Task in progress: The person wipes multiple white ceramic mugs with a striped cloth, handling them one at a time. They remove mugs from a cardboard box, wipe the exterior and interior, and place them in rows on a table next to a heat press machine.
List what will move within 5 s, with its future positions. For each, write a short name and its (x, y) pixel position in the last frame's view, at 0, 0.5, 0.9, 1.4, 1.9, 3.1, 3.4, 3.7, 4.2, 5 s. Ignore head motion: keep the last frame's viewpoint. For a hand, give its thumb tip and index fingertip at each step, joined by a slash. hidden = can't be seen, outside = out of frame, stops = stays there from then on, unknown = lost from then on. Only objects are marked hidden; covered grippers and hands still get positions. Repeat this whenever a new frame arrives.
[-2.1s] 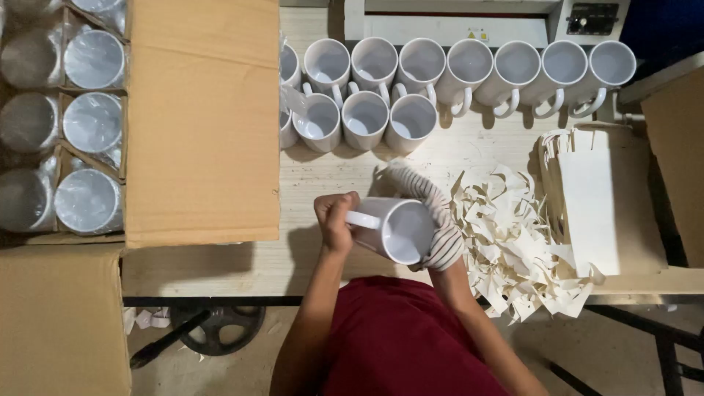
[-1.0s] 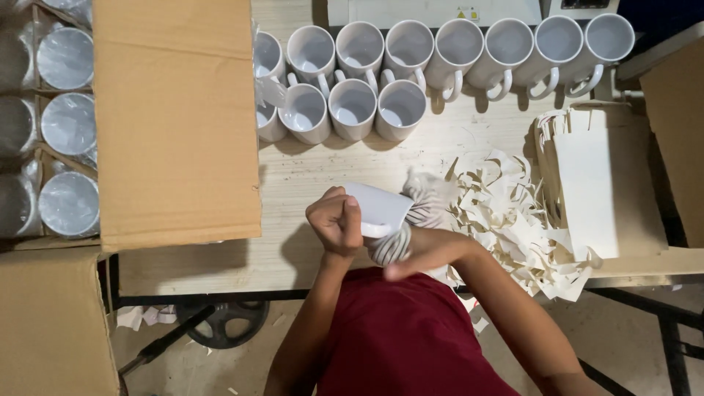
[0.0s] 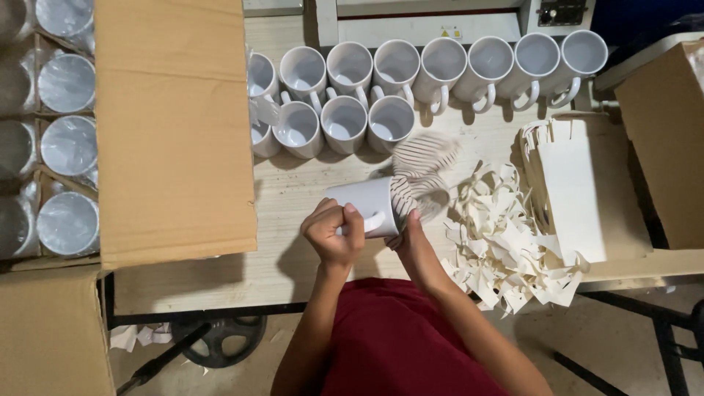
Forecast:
white ceramic mug: (363, 208) (376, 226) (374, 218) (378, 228) (383, 221) (458, 157) (452, 143) (444, 137) stops
striped cloth: (419, 178) (385, 173) (382, 272) (394, 221) (397, 273) (383, 236) stops
left hand: (349, 205)/(345, 230) (314, 213)/(318, 242) (316, 204)/(322, 230) (322, 200)/(323, 227) (337, 187)/(339, 202) (357, 220)/(347, 203) (356, 218)/(346, 201) stops
right hand: (415, 211)/(386, 204) (443, 197)/(398, 208) (448, 231)/(393, 235) (413, 227)/(394, 242) (432, 228)/(409, 233) (432, 169)/(484, 149) (425, 154)/(474, 132) (417, 149)/(462, 124) (410, 149)/(455, 124) (407, 145)/(455, 124)

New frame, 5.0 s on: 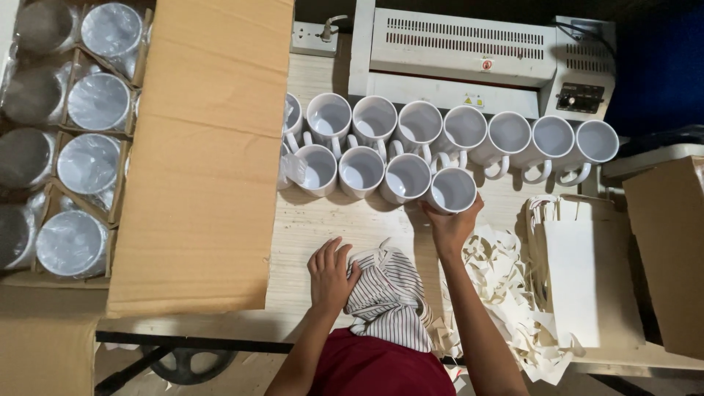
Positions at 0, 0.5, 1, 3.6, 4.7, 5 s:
white ceramic mug: (450, 190) (450, 188) (451, 186) (454, 175) stops
white ceramic mug: hidden (132, 166) (132, 166) (202, 149) (191, 150) (186, 153)
clear plastic bag: hidden (132, 166) (132, 166) (202, 149) (191, 150) (186, 153)
left hand: (355, 263)/(348, 245) (355, 262)/(347, 246) (355, 263)/(347, 246) (194, 185)/(199, 175) (175, 183)/(182, 171) (161, 179)/(168, 169)
right hand: (421, 201)/(470, 189) (420, 198)/(470, 186) (419, 201)/(473, 184) (426, 232)/(419, 236) (412, 249)/(411, 252) (411, 252)/(410, 254)

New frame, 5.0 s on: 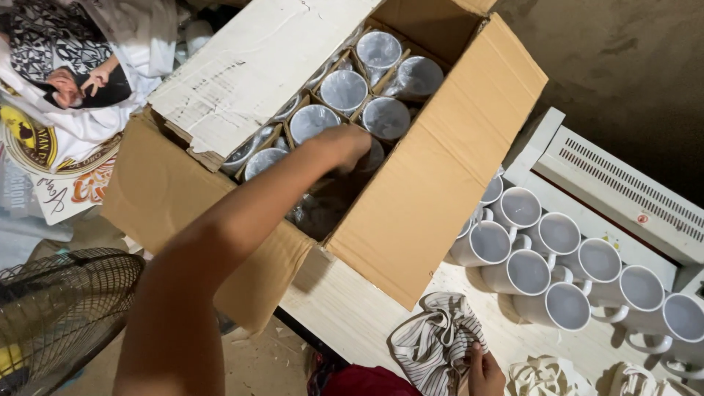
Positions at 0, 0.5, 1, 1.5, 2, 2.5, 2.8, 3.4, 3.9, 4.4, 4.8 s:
striped cloth: (438, 343) (438, 343) (433, 339) (434, 341) (516, 360) outside outside outside stops
white ceramic mug: (367, 155) (365, 154) (347, 154) (357, 141) (378, 112) (525, 348) (481, 341) (477, 350) (481, 351) (480, 345) (486, 346)
clear plastic bag: (367, 155) (369, 152) (357, 141) (364, 136) (383, 113) (531, 355) (486, 346) (475, 348) (481, 351) (478, 343) (488, 336)
left hand: (345, 164)/(353, 159) (348, 154)/(358, 151) (374, 138)/(359, 130) (357, 157)/(360, 137) (400, 127)/(371, 120) outside/(496, 372) (490, 381)/(474, 364) (464, 366)/(463, 366) (465, 377)/(487, 318) (444, 343)/(463, 316) (479, 381)/(489, 315)
right hand: (477, 347)/(472, 348) (476, 343)/(470, 349) (470, 344)/(464, 348) (466, 345)/(464, 349) (585, 394)/(554, 394) outside outside (477, 386)/(521, 347) (468, 373)/(512, 341) (473, 379)/(523, 338) (506, 361)/(512, 327)

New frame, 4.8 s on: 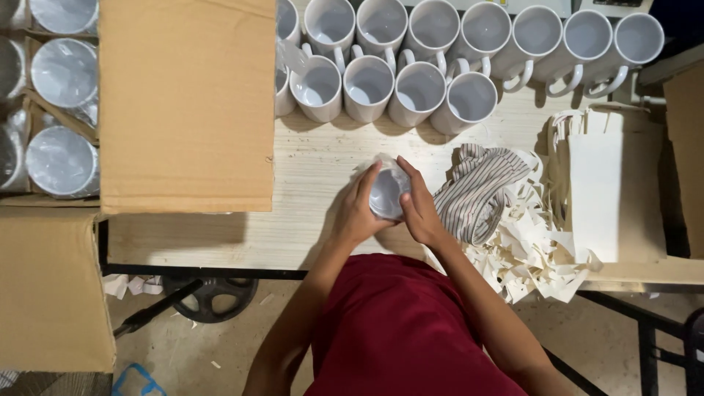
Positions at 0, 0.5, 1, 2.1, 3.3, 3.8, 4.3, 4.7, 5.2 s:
white ceramic mug: (387, 192) (388, 195) (380, 194) (399, 187) (388, 202) (381, 205) (382, 205) (388, 208) (388, 208)
clear plastic bag: (385, 183) (381, 188) (370, 195) (368, 205) (314, 267) (0, 24) hidden hidden hidden
left hand: (403, 224)/(375, 163) (395, 219)/(367, 172) (370, 220)/(346, 185) (358, 200)/(364, 187) (282, 272)/(296, 227) outside (118, 74)/(111, 56) (40, 111)/outside (354, 243)/(339, 211)
right hand: (403, 194)/(403, 159) (413, 186)/(408, 185) (403, 212)/(418, 173) (392, 212)/(417, 162) (375, 226)/(405, 175) (368, 228)/(395, 181) (369, 230)/(398, 178) (412, 230)/(437, 179) (461, 208)/(497, 202)

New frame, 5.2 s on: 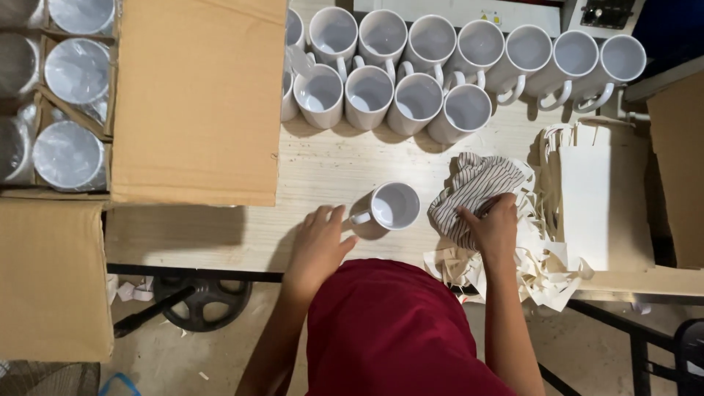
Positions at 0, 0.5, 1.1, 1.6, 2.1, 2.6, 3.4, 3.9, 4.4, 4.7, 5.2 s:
striped cloth: (476, 196) (479, 196) (416, 193) (426, 207) (431, 224) (403, 192) (418, 202) (419, 188) (411, 205) (419, 191) (431, 198)
white ceramic mug: (391, 208) (387, 207) (385, 166) (392, 183) (401, 185) (377, 171) (380, 192) (374, 184) (372, 188) (378, 180) (387, 183)
left hand: (358, 239)/(344, 208) (365, 213)/(361, 199) (349, 169)/(367, 183) (345, 178)/(365, 178) (356, 163)/(373, 143) (366, 162)/(378, 145) (380, 193)/(350, 145) (388, 207)/(339, 145) (376, 197)/(338, 145) (391, 206)/(340, 145) (399, 200)/(348, 142)
right hand: (459, 209)/(493, 203) (499, 207)/(478, 202) (386, 219)/(391, 193) (423, 199)/(423, 178) (434, 187)/(422, 189) (377, 236)/(370, 215) (404, 212)/(403, 185) (390, 196)/(411, 147) (414, 182)/(403, 166) (400, 186)/(399, 155) (427, 168)/(416, 151)

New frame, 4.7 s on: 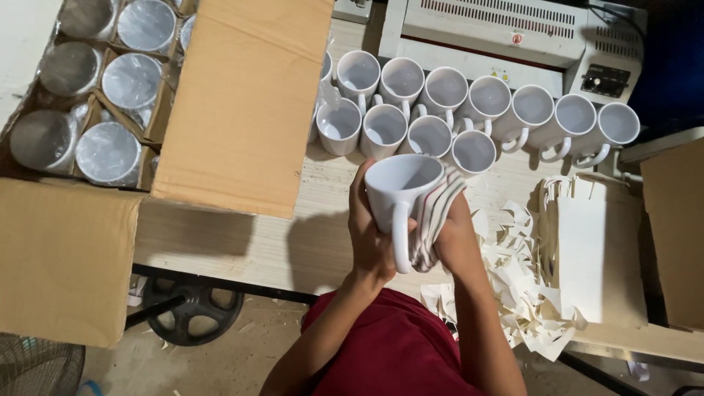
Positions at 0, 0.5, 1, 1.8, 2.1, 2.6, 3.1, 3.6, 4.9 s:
striped cloth: (437, 215) (446, 223) (454, 220) (452, 225) (438, 221) (456, 258) (460, 233) (452, 226) (457, 230)
white ceramic mug: (401, 199) (409, 202) (419, 208) (415, 209) (410, 204) (430, 220) (420, 220) (423, 214) (422, 221)
left hand: (415, 222)/(370, 163) (423, 218)/(377, 161) (436, 225)/(390, 166) (375, 199)/(382, 171) (348, 193)/(370, 182) (383, 180)/(367, 161) (412, 226)/(407, 177) (410, 218)/(419, 192) (404, 216)/(415, 183)
right hand: (420, 207)/(421, 179) (446, 194)/(436, 177) (461, 193)/(447, 183) (466, 199)/(444, 187) (417, 222)/(452, 183) (471, 201)/(449, 183) (462, 211)/(454, 194) (457, 211)/(461, 182) (460, 203)/(444, 187)

